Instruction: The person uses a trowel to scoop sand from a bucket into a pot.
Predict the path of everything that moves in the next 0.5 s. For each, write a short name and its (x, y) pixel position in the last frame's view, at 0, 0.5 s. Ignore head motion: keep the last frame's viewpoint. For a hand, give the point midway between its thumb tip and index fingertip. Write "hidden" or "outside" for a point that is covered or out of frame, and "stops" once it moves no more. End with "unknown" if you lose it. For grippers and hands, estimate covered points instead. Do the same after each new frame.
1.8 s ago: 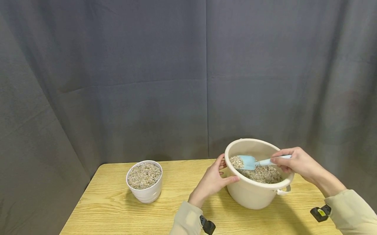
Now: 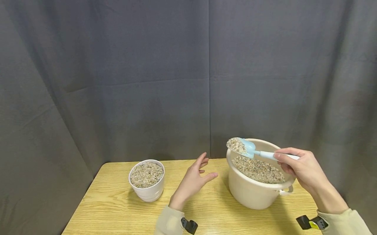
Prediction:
light blue plastic trowel: (252, 151) (230, 149)
left hand: (211, 159) (180, 159)
right hand: (270, 154) (249, 150)

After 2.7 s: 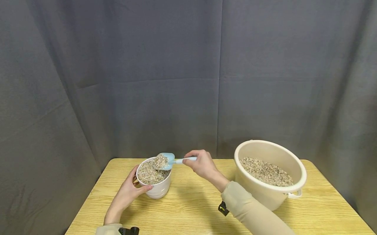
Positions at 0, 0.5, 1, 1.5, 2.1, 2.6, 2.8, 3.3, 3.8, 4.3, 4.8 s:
right hand: (185, 158) (184, 157) (186, 156) (187, 155) (188, 154) (189, 155) (189, 155) (187, 156) (184, 160) (182, 163) (179, 165)

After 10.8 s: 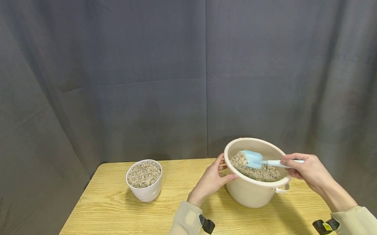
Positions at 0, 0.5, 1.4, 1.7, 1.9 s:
light blue plastic trowel: (260, 161) (263, 158) (241, 155) (227, 158) hidden
left hand: (231, 160) (230, 159) (200, 160) (180, 162) unknown
right hand: (275, 160) (279, 159) (259, 155) (244, 157) unknown

